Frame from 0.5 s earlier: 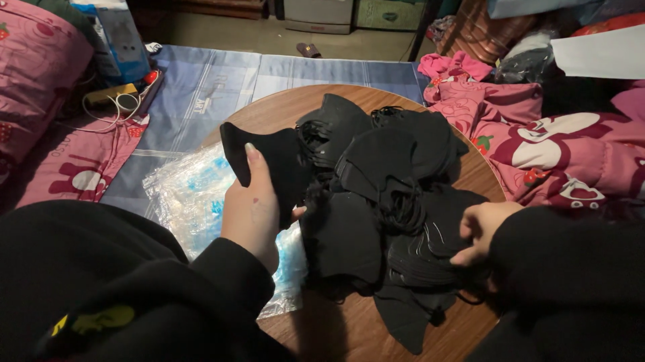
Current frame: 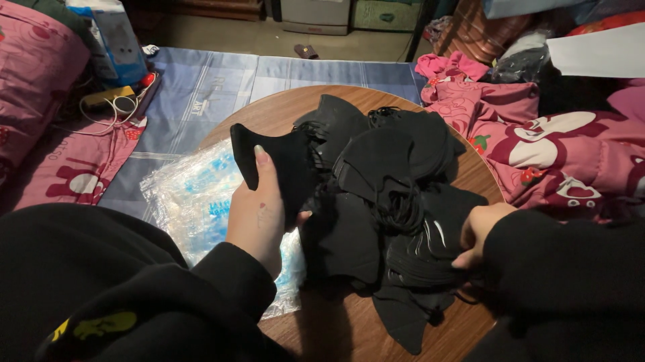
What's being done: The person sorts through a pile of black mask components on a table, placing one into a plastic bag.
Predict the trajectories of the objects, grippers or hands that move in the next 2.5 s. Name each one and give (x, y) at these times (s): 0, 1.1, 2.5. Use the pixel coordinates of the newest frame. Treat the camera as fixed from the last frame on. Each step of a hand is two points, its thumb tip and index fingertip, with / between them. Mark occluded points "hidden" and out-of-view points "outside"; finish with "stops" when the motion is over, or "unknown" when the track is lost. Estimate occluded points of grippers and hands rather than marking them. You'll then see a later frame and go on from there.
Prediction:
left hand: (260, 147)/(281, 174) (266, 149)/(303, 181) (254, 145)/(284, 169)
right hand: (459, 261)/(469, 248) (360, 278)/(395, 282) (442, 150)/(456, 152)

